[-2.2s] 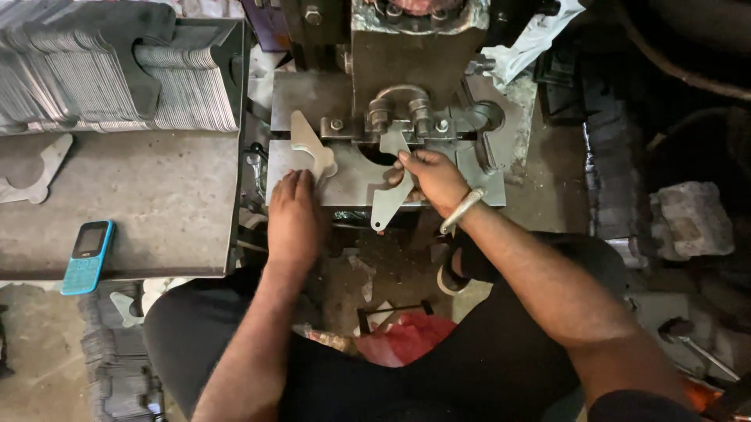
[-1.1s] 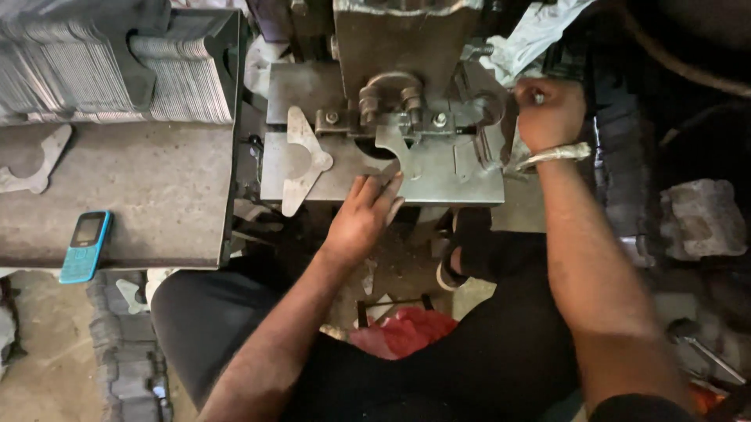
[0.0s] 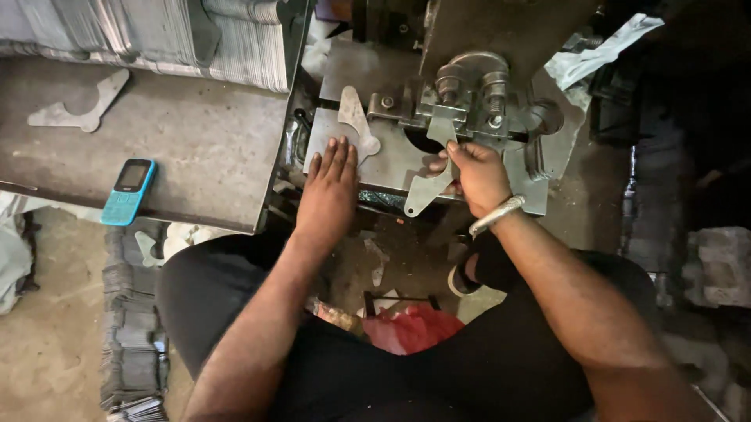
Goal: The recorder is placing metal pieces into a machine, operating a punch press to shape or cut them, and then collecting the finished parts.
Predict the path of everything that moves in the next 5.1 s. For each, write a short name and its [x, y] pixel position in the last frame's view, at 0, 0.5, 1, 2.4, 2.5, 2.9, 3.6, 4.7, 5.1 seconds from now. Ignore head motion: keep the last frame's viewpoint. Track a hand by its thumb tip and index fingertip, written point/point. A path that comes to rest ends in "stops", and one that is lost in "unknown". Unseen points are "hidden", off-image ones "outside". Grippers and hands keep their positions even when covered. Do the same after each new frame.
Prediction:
notched flat metal plate: [442, 168] [445, 167] [545, 163] [553, 130] [553, 130] [553, 130] [553, 130] hidden hidden
notched flat metal plate: [361, 135] [364, 134] [465, 173] [455, 163] [445, 179] [448, 172] [445, 168] [554, 136] [561, 126]
notched flat metal plate: hidden hidden [358, 150] [358, 150] [358, 150] [358, 150] [383, 171] [458, 162] [453, 166]
left hand: [356, 179]/[349, 148] [346, 173]/[352, 142] [448, 213]/[458, 187] [442, 205]/[443, 176] [437, 215]/[434, 181] [370, 200]/[360, 157] [372, 213]/[377, 178] [444, 202]/[451, 172] [443, 215]/[453, 184]
right hand: [450, 145]/[442, 157] [454, 148]/[446, 159] [555, 154]/[551, 151] [454, 195]/[442, 166] [453, 211]/[441, 190] [456, 157]/[447, 165] [451, 152]/[442, 152] [569, 109]/[575, 103] [464, 201]/[456, 167]

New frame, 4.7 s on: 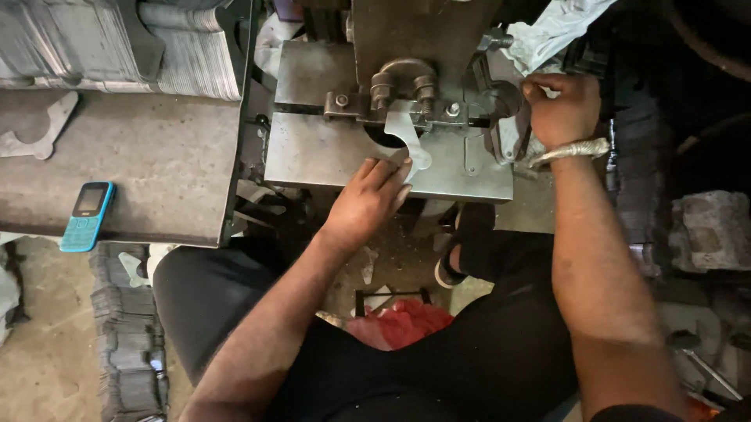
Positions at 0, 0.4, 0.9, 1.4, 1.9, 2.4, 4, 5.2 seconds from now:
notched flat metal plate: [412, 150] [404, 155] [413, 161] [406, 161] [504, 134] hidden hidden hidden
stack of punched metal plates: [503, 120] [503, 120] [503, 120] [503, 120] [503, 120] [503, 120] [469, 106] [452, 109]
left hand: [407, 192]/[410, 161] [404, 205]/[409, 173] [304, 153]/[304, 142] [329, 168]/[330, 152] [376, 197]/[382, 183] [451, 209]/[451, 213] [423, 110]/[452, 79] unknown
right hand: [528, 86]/[533, 80] [425, 189]/[411, 155] [418, 141]/[410, 152] [414, 140]/[406, 148] [515, 118]/[507, 113] [508, 96]/[520, 78] [510, 68]/[483, 93] [447, 115]/[475, 116]

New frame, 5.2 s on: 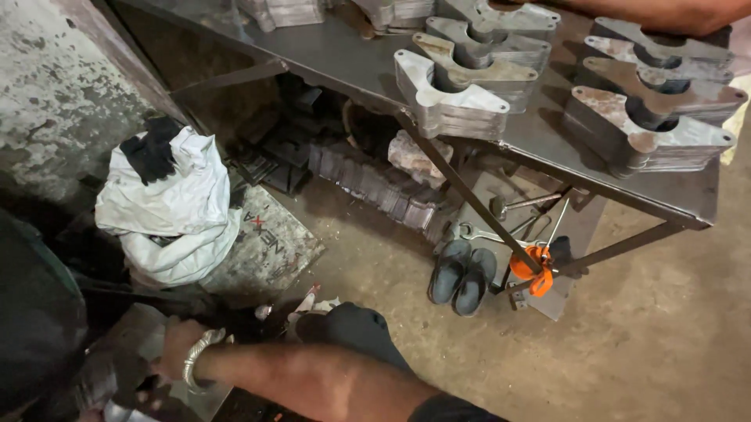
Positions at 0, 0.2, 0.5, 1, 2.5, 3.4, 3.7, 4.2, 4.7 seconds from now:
stack of punched metal plates: [131, 373] [133, 372] [146, 372] [157, 385] [155, 388] [139, 341] [137, 340] [125, 346] [152, 331]
right hand: [145, 369]/[178, 330] [151, 371]/[187, 346] [174, 343]/[191, 336] [161, 367]/[171, 364] [140, 390]/[130, 352] [117, 385]/[143, 361] [141, 380]/[163, 355] [125, 362]/[164, 345] [141, 348]/[155, 320]

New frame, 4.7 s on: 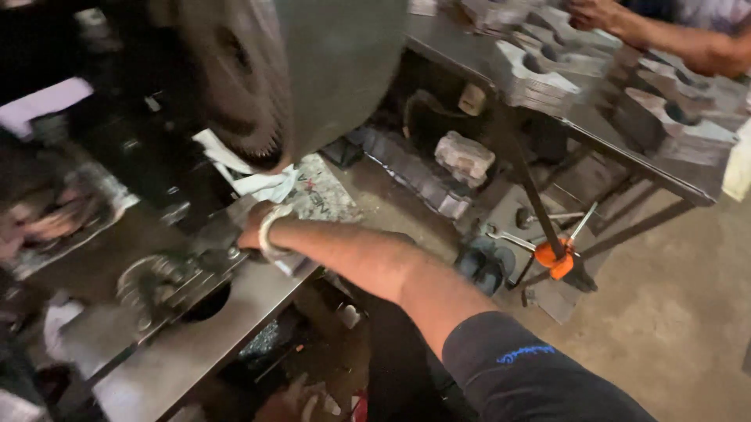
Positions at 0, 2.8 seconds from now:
stack of punched metal plates: [261, 232] [432, 10]
right hand: [244, 246]/[253, 230] [447, 3]/[422, 34]

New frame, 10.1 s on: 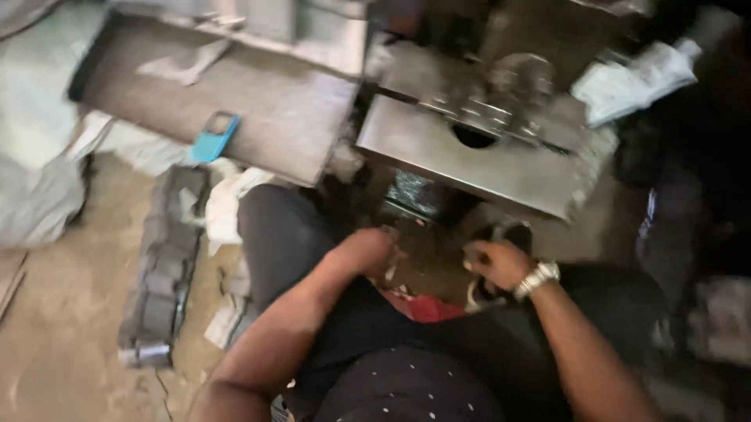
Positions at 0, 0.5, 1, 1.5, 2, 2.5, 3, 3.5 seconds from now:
stack of unpunched metal plates: hidden [328, 7] [328, 7] [328, 7] [328, 7] [335, 4] [327, 8] [348, 94]
left hand: [398, 275]/[399, 244] [396, 155]/[393, 144] outside [336, 0]/outside outside [353, 9]/outside outside [361, 63]/[334, 32]
right hand: [469, 266]/[468, 249] [480, 259]/[480, 246] [483, 253]/[486, 241] [481, 252]/[485, 238] [481, 253]/[484, 238] [476, 250]/[480, 236] [474, 247]/[479, 237] [476, 257]/[483, 237]

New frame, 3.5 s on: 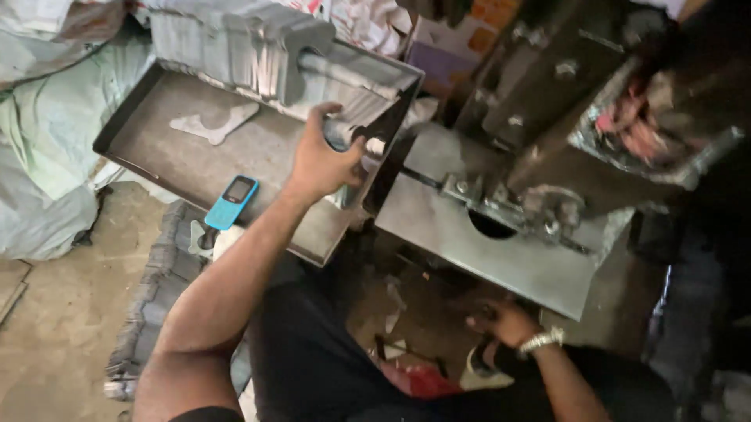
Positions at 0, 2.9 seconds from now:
right hand: [471, 324]/[480, 300] [472, 343]/[486, 331]

